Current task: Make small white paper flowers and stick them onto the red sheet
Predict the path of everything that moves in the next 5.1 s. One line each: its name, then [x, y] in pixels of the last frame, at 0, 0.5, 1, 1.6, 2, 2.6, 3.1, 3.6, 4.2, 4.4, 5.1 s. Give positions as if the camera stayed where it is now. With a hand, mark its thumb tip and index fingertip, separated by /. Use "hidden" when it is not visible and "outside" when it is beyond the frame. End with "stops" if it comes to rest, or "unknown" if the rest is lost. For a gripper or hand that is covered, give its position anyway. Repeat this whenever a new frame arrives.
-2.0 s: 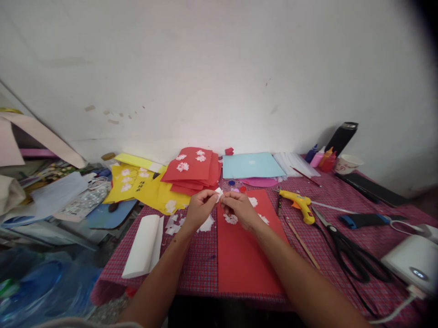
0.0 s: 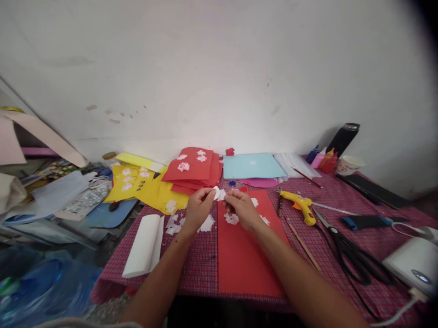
small stack of white tissue squares: [219, 194] [212, 190] [207, 187] [212, 191] [219, 196] [220, 194] [220, 193] [210, 188] [220, 194] stops
single white tissue square: hidden [220, 196] [206, 220] hidden hidden hidden hidden hidden hidden hidden hidden
left hand: [215, 192]/[217, 192] [208, 187]/[210, 189] [202, 185]/[205, 186] [208, 187]/[211, 189] [216, 192]/[218, 195] [219, 196]/[220, 196] [221, 198]/[221, 198] [208, 190]/[208, 186] [220, 197]/[220, 192] [222, 199]/[222, 194] [219, 196]/[219, 192]
right hand: [225, 197]/[226, 203] [224, 198]/[225, 206] [211, 219]/[215, 227] [221, 201]/[222, 204] [224, 197]/[228, 202] [226, 195]/[227, 200] [226, 196]/[226, 198] [214, 216]/[212, 222] [226, 197]/[226, 191] [227, 197]/[227, 195] [226, 198]/[223, 195]

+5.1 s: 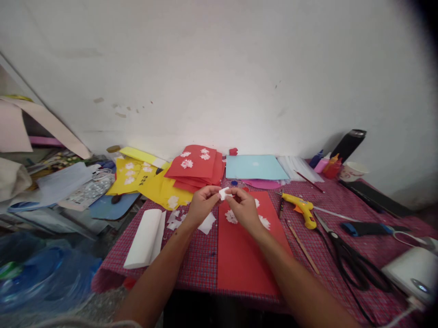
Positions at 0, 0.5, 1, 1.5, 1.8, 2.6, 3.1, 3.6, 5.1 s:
left hand: [221, 194]/[222, 190] [222, 196]/[222, 189] [222, 198]/[224, 192] [221, 198]/[225, 192] [222, 198]/[225, 192] [222, 197]/[227, 195] [220, 196]/[225, 194] [222, 197]/[225, 197] [222, 194]/[221, 201]

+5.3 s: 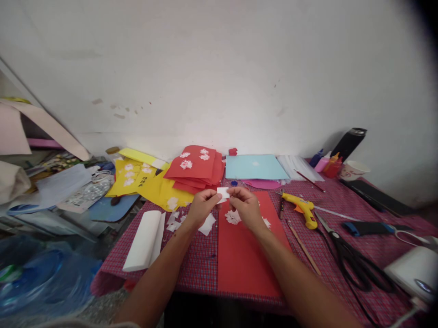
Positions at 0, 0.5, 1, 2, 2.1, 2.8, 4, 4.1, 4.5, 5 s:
right hand: [232, 200]/[228, 193] [231, 198]/[229, 198] [226, 199]/[223, 198] [225, 199]/[225, 202] [226, 199]/[225, 202] [226, 199]/[226, 203] [229, 199]/[225, 200] [229, 199]/[225, 200] [230, 198]/[227, 199] [230, 198]/[229, 197]

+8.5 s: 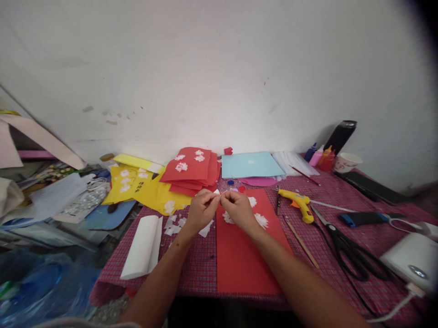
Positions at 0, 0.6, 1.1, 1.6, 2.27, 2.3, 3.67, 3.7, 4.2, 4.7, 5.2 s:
right hand: [222, 198]/[226, 205] [221, 199]/[225, 205] [222, 199]/[225, 205] [220, 198]/[223, 201] [221, 199]/[224, 202] [222, 199]/[224, 202] [220, 198]/[219, 199] [220, 198]/[219, 199] [225, 195]/[228, 203] [221, 198]/[223, 202] [227, 192]/[229, 198]

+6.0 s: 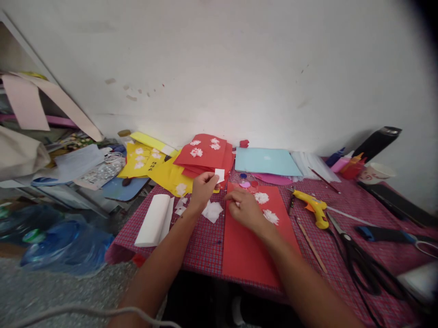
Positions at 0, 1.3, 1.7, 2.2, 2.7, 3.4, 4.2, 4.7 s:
small stack of white tissue squares: [220, 175] [220, 176] [224, 177] [233, 184] stops
left hand: [219, 176]/[219, 179] [218, 179]/[219, 176] [223, 180]/[222, 173] [233, 188]/[233, 181] [230, 186]/[231, 178] [234, 189]/[234, 191] stops
right hand: [233, 203]/[223, 202] [224, 203]/[221, 204] [238, 188]/[240, 198] [238, 189]/[238, 187] [239, 187]/[237, 186] [238, 188]/[236, 185] [238, 188]/[234, 191] [237, 190]/[229, 190]

